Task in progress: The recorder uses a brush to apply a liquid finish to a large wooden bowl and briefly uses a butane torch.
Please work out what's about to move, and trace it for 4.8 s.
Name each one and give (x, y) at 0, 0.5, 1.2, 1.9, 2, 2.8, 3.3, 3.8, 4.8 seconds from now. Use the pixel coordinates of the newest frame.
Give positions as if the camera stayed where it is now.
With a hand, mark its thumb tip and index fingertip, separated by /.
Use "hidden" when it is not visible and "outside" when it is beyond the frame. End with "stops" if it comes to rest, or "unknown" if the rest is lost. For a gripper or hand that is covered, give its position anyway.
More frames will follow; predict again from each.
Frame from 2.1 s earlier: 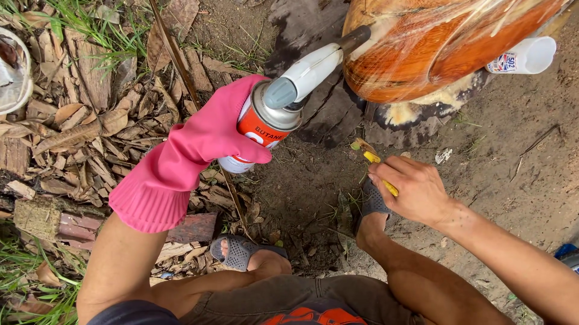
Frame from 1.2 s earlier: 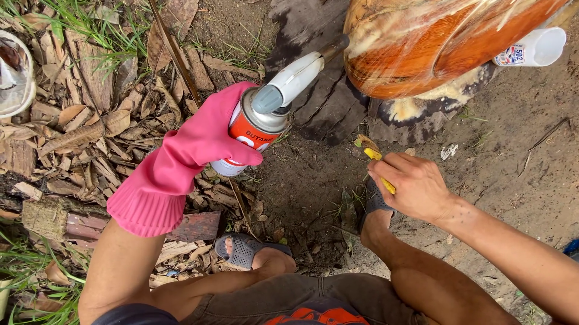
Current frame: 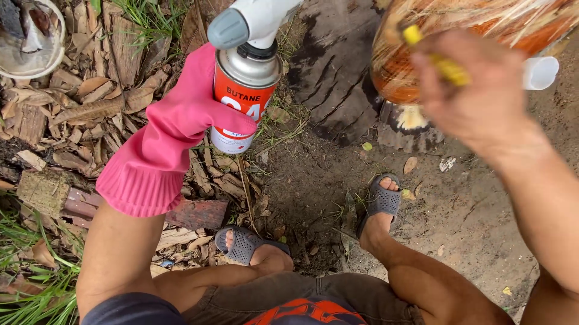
butane gas can with torch head: (246, 77) (253, 89) (301, 96) (292, 101) (289, 102) (312, 98) (231, 73) (228, 77) (209, 95)
yellow-handled paintbrush: (427, 50) (354, 91) outside (556, 47) (553, 44) (547, 50) (338, 71) (374, 66) (554, 14)
left hand: (254, 126)/(262, 50) (258, 134)/(269, 61) (302, 139)/(305, 71) (297, 142)/(291, 72) (294, 144)/(287, 74) (309, 142)/(310, 72) (251, 115)/(238, 48) (247, 118)/(238, 56) (240, 133)/(225, 83)
right hand: (414, 61)/(415, 60) (367, 110)/(366, 105) outside (560, 79)/(559, 63) (557, 77)/(555, 62) (543, 69)/(545, 57) (348, 88)/(348, 84) (375, 98)/(374, 83) (575, 2)/(574, 5)

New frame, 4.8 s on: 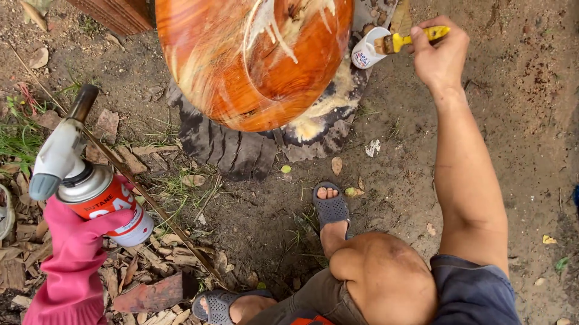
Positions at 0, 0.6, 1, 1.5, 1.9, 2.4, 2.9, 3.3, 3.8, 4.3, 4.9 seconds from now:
butane gas can with torch head: (90, 191) (117, 228) (125, 200) (148, 177) (136, 143) (145, 128) (126, 134) (122, 134) (132, 143) (164, 131) (178, 140)
yellow-handled paintbrush: (407, 40) (398, 75) (386, 99) (402, 103) (410, 107) (288, 99) (255, 62) (275, 25) (255, 140) (280, 142) (279, 142)
left hand: (131, 214)/(109, 176) (151, 243)/(126, 215) (158, 220)/(126, 186) (167, 205)/(147, 164) (151, 173)/(136, 133) (160, 153)/(149, 118) (142, 162)/(127, 125) (139, 163)/(126, 123) (140, 175)/(135, 123) (170, 161)/(175, 108) (183, 171)/(191, 122)
right hand: (417, 28)/(419, 29) (398, 69)/(400, 67) (387, 93)/(387, 93) (409, 96)/(412, 97) (420, 105)/(419, 103) (300, 104)/(300, 100) (265, 97)/(266, 86) (269, 40)/(264, 41) (261, 160)/(255, 150) (284, 150)/(281, 146) (283, 149)/(280, 145)

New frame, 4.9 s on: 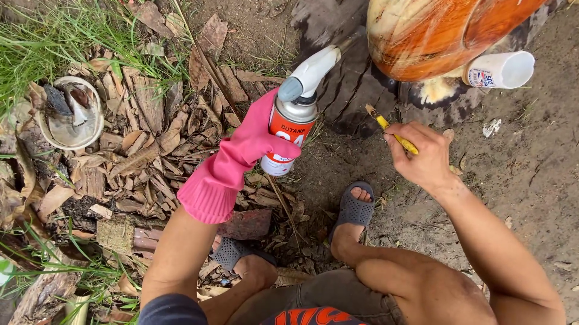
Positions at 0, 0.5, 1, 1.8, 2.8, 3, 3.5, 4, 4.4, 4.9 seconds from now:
butane gas can with torch head: (293, 117) (298, 123) (311, 107) (284, 117) (249, 120) (238, 108) (232, 101) (235, 117) (219, 110) (226, 112)
yellow-handled paintbrush: (387, 127) (388, 127) (386, 128) (374, 106) (431, 2) outside outside outside outside (336, 80)
left hand: (297, 153)/(307, 97) (299, 155)/(308, 101) (314, 144)/(321, 80) (289, 153)/(293, 97) (260, 152)/(263, 111) (246, 138)/(252, 95) (238, 136)/(250, 96) (241, 153)/(253, 108) (232, 141)/(235, 98) (235, 145)/(242, 103)
right hand: (390, 136)/(389, 130) (392, 135)/(388, 133) (391, 137)/(387, 132) (379, 118)/(379, 116) (422, 10)/(417, 11) (403, 0)/outside outside outside (464, 36)/(465, 35) (345, 94)/(342, 89)

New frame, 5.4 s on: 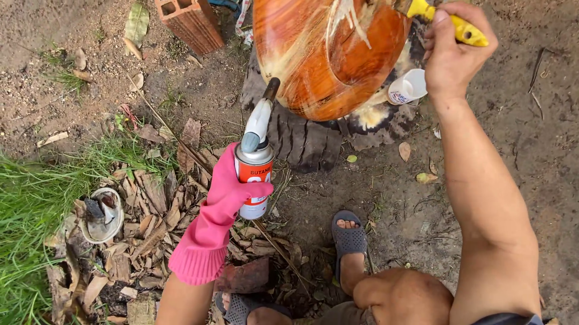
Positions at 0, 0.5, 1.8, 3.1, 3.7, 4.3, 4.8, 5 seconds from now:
butane gas can with torch head: (254, 162) (264, 145) (214, 201) (257, 188) (267, 185) (275, 185) (262, 182) (238, 179)
yellow-handled paintbrush: (436, 16) (438, 44) (277, 141) (456, 98) (429, 109) (445, 110) (466, 87) (385, 94)
left hand: (268, 189)/(256, 153) (282, 169)/(262, 130) (242, 217)/(219, 185) (275, 210)/(253, 170) (285, 207)/(263, 166) (290, 209)/(270, 165) (279, 207)/(264, 165) (260, 204)/(244, 165)
right hand: (437, 13)/(437, 14) (445, 45)/(447, 43) (287, 151)/(285, 149) (467, 98)/(467, 95) (437, 110)/(433, 105) (450, 115)/(448, 110) (479, 103)/(469, 98) (387, 106)/(384, 100)

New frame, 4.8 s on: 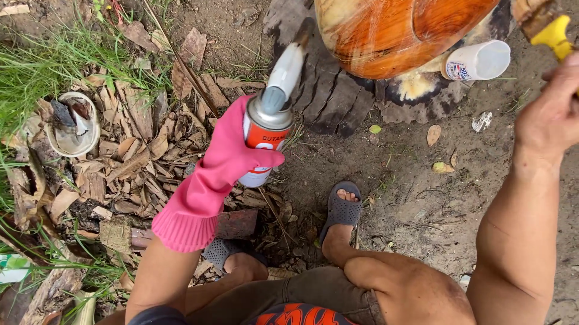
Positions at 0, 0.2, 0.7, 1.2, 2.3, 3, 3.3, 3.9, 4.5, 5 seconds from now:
butane gas can with torch head: (267, 126) (238, 119) (224, 130) (235, 129) (284, 135) (305, 138) (313, 144) (330, 132) (325, 140) (279, 129)
yellow-handled paintbrush: (561, 45) (456, 38) (410, 46) (339, 113) (447, 90) (479, 119) (479, 119) (489, 113) (510, 102) (393, 98)
left hand: (281, 160)/(272, 105) (260, 153)/(247, 102) (246, 158)/(229, 111) (251, 157)/(240, 108) (286, 166)/(288, 111) (312, 167)/(305, 116) (320, 170)/(311, 123) (338, 161)/(323, 113) (330, 169)/(317, 121) (294, 153)/(273, 111)
right hand: (567, 73)/(556, 62) (451, 57)/(451, 48) (420, 60)/(416, 57) (346, 139)/(339, 127) (415, 113)/(409, 107) (480, 146)/(476, 143) (483, 145)/(478, 143) (495, 144)/(487, 138) (491, 90)/(496, 75) (392, 115)/(391, 115)

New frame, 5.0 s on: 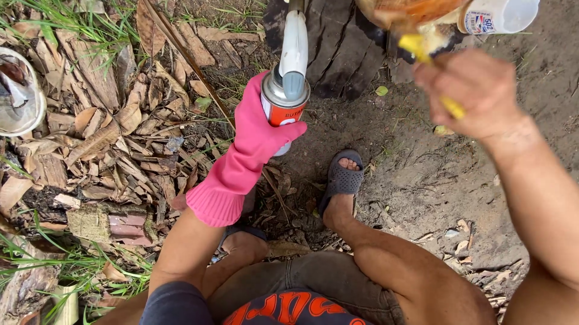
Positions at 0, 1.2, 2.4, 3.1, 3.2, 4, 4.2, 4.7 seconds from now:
butane gas can with torch head: (285, 99) (307, 99) (325, 108) (322, 101) (319, 97) (320, 96) (322, 99) (345, 115)
yellow-handled paintbrush: (423, 56) (393, 89) (460, 106) (461, 109) (460, 109) (470, 111) (473, 112) (475, 110)
left hand: (304, 127)/(277, 78) (321, 133)/(305, 69) (324, 147)/(335, 93) (324, 141)/(334, 81) (320, 140)/(334, 80) (322, 133)/(334, 87) (322, 135)/(337, 93) (340, 151)/(358, 99)
right hand: (421, 78)/(420, 77) (382, 120)/(386, 114) (466, 126)/(462, 123) (466, 127)/(462, 124) (467, 128)/(463, 125) (473, 126)/(469, 125) (475, 126)/(472, 123) (475, 122)/(473, 121)

